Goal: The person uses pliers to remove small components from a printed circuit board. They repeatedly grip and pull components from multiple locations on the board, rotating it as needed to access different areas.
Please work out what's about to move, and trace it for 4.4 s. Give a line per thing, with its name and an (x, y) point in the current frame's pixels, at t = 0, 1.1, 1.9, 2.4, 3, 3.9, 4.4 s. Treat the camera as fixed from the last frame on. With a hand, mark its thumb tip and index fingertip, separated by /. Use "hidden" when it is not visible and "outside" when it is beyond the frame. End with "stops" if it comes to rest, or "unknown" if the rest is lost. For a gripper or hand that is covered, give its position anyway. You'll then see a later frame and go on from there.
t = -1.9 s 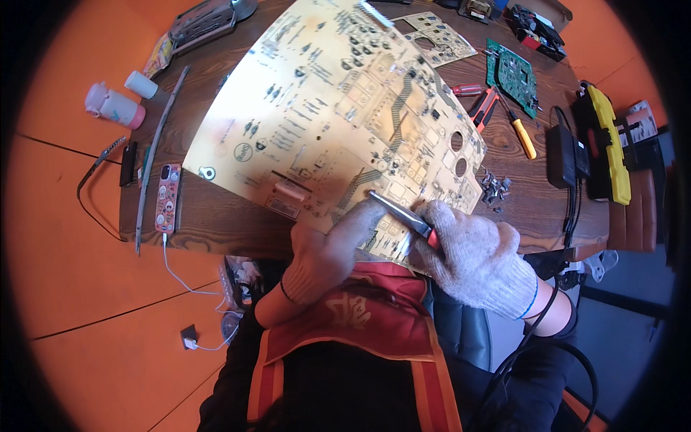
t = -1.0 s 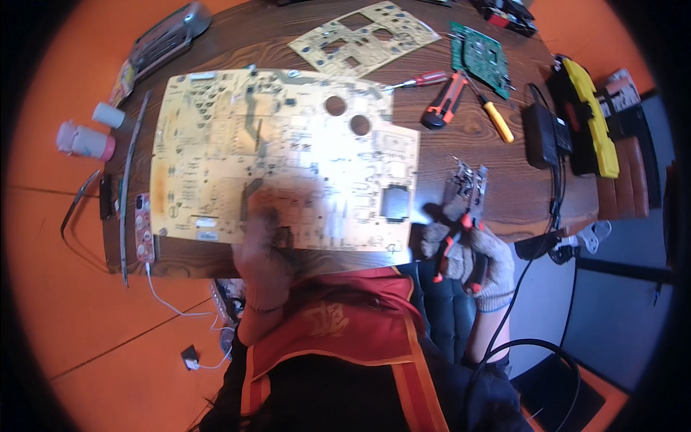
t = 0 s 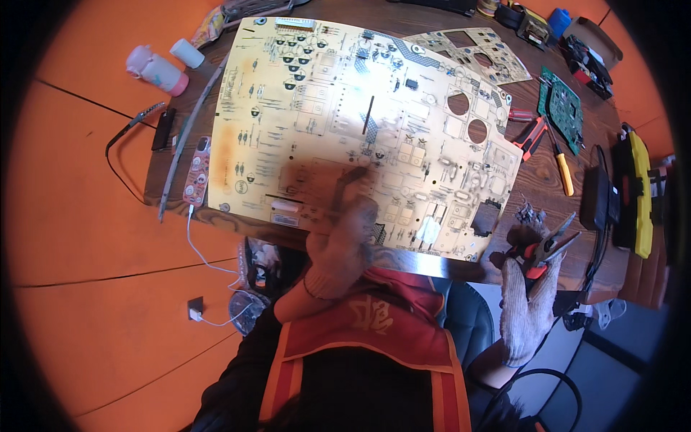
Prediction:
large yellow circuit board: (367, 135) (369, 144) (369, 144) (371, 144) (370, 145) (401, 151) (412, 152)
red-handled needle-nose pliers: (534, 254) (524, 243) (530, 242) (530, 243) (532, 235) (512, 215) (503, 209)
left hand: (358, 208)/(354, 167) (349, 215)/(344, 179) (354, 217)/(341, 174) (355, 216)/(353, 185) (360, 212)/(356, 176) (424, 241)/(420, 205) (439, 248)/(431, 205)
right hand: (513, 260)/(537, 228) (522, 244)/(536, 213) (527, 244)/(544, 216) (528, 246)/(543, 218) (535, 248)/(545, 210) (525, 220)/(523, 178) (519, 220)/(515, 175)

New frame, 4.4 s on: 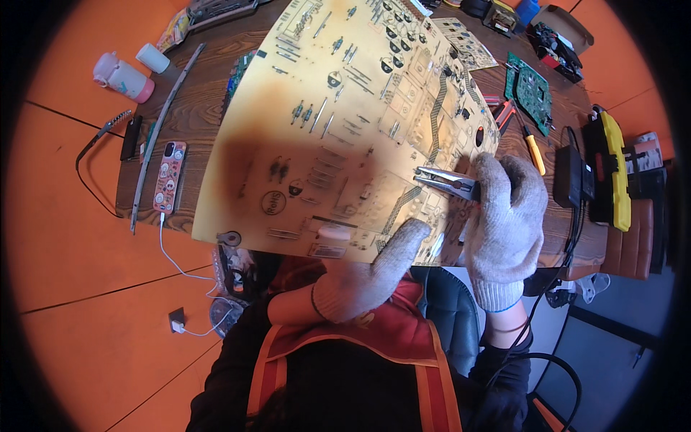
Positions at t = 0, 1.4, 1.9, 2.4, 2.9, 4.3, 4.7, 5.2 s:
large yellow circuit board: (378, 140) (379, 107) (378, 92) (363, 104) (361, 96) (361, 115) (369, 114) (373, 118)
red-handled needle-nose pliers: (475, 191) (476, 179) (459, 231) (424, 306) (392, 362) (419, 268) (428, 268) (438, 263)
left hand: (413, 234)/(401, 193) (416, 212)/(391, 159) (401, 205)/(393, 157) (356, 173)/(353, 141) (356, 178)/(359, 148) (375, 221)/(371, 176) (386, 236)/(392, 193) (377, 239)/(389, 218)
right hand: (492, 201)/(485, 157) (486, 205)/(484, 174) (434, 273)/(432, 248) (429, 338)/(406, 313) (395, 398)/(350, 360) (423, 332)/(372, 298) (443, 326)/(396, 316) (462, 322)/(414, 315)

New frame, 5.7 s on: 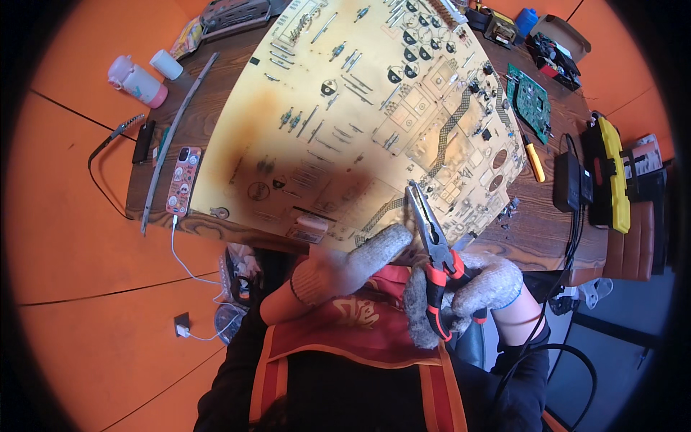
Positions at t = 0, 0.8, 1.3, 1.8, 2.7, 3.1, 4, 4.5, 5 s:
large yellow circuit board: (383, 130) (400, 132) (368, 131) (359, 134) (342, 146) (328, 161) (332, 157) stops
red-handled needle-nose pliers: (443, 261) (436, 268) (464, 253) (540, 206) (507, 167) (497, 193) (500, 206) (445, 108) (420, 103)
left hand: (390, 241)/(398, 211) (395, 225)/(399, 197) (378, 207)/(374, 178) (382, 197)/(375, 164) (356, 193)/(349, 167) (328, 201)/(331, 197) (339, 214)/(342, 207) (342, 215)/(346, 199) (345, 217)/(340, 190)
right hand: (463, 310)/(413, 306) (477, 293)/(443, 308) (498, 273)/(481, 295) (501, 233)/(506, 176) (483, 181)/(497, 159) (481, 202)/(494, 179) (477, 215)/(497, 193) (459, 117)/(451, 84) (434, 111)/(425, 78)

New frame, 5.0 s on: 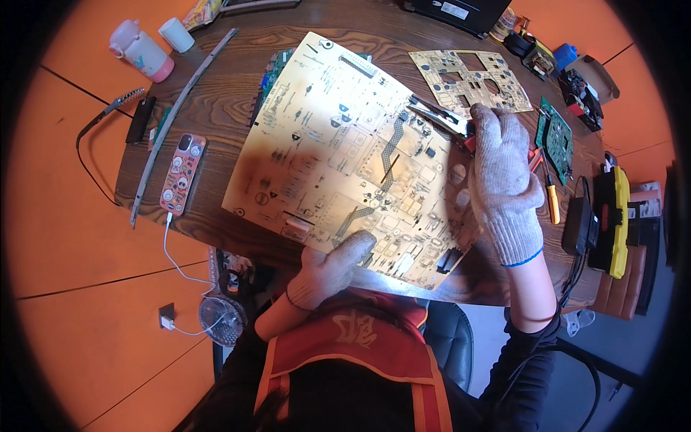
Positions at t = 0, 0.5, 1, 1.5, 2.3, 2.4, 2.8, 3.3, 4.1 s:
large yellow circuit board: (362, 167) (359, 170) (360, 174) (350, 169) (367, 183) (362, 179) stops
red-handled needle-nose pliers: (466, 132) (458, 136) (452, 142) (453, 192) (497, 249) (513, 241) (511, 164) (476, 176) (450, 148)
left hand: (365, 240)/(362, 208) (365, 247)/(364, 214) (364, 248)/(361, 213) (358, 227)/(357, 201) (348, 222)/(344, 195) (349, 226)/(342, 198) (364, 231)/(358, 204) stops
right hand: (478, 143)/(478, 107) (473, 145)/(478, 122) (461, 173)/(463, 148) (459, 232)/(435, 218) (513, 261)/(492, 234) (514, 255)/(493, 222) (488, 181)/(482, 153) (443, 184)/(452, 153) (462, 169)/(462, 133)

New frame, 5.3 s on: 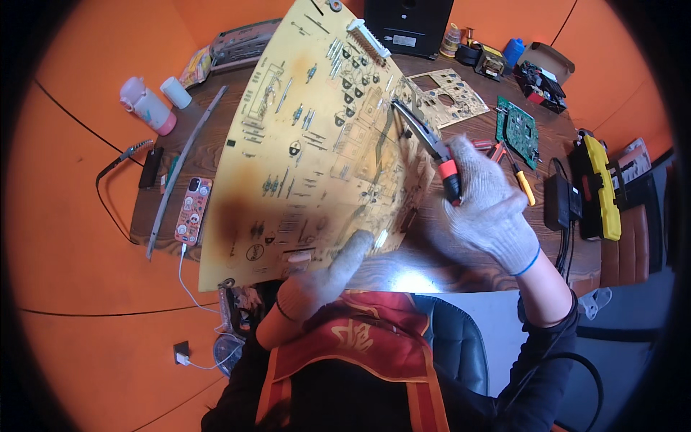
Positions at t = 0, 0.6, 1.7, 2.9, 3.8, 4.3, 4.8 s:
large yellow circuit board: (335, 157) (322, 176) (307, 192) (305, 192) (320, 185) (349, 178) (351, 179)
red-handled needle-nose pliers: (445, 164) (467, 238) (506, 220) (478, 251) (499, 247) (507, 250) (509, 252)
left hand: (360, 238)/(360, 211) (326, 224)/(317, 204) (292, 242)/(291, 220) (330, 250)/(323, 235) (346, 234)/(344, 221) (377, 240)/(368, 216) (381, 239)/(374, 215)
right hand: (441, 194)/(445, 162) (485, 269)/(461, 250) (491, 236)/(493, 200) (476, 269)/(463, 234) (497, 261)/(492, 231) (509, 264)/(502, 241) (503, 269)/(502, 251)

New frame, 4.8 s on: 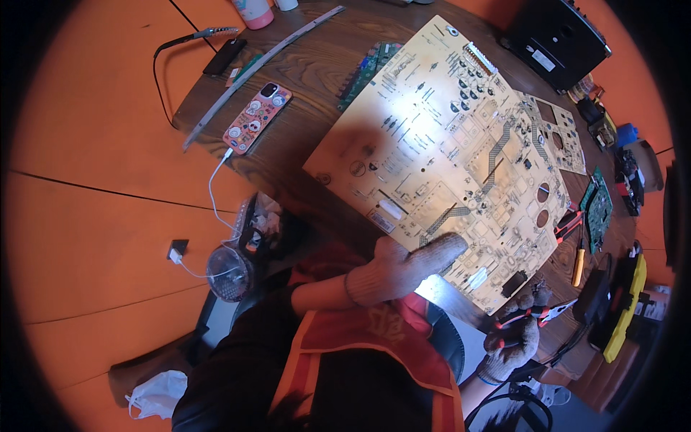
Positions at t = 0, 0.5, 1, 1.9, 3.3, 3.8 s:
large yellow circuit board: (456, 171) (457, 168) (455, 175) (456, 191) (449, 174) (444, 181)
red-handled needle-nose pliers: (537, 316) (535, 317) (535, 316) (540, 321) (551, 274) (540, 257)
left hand: (454, 248)/(459, 219) (460, 253)/(466, 219) (446, 249)/(452, 219) (383, 223)/(414, 225) (396, 239)/(403, 205) (428, 271)/(430, 214)
right hand: (523, 329)/(531, 311) (529, 324)/(540, 294) (527, 324)/(528, 302) (527, 323)/(533, 301) (560, 280)/(572, 263) (550, 264)/(563, 251)

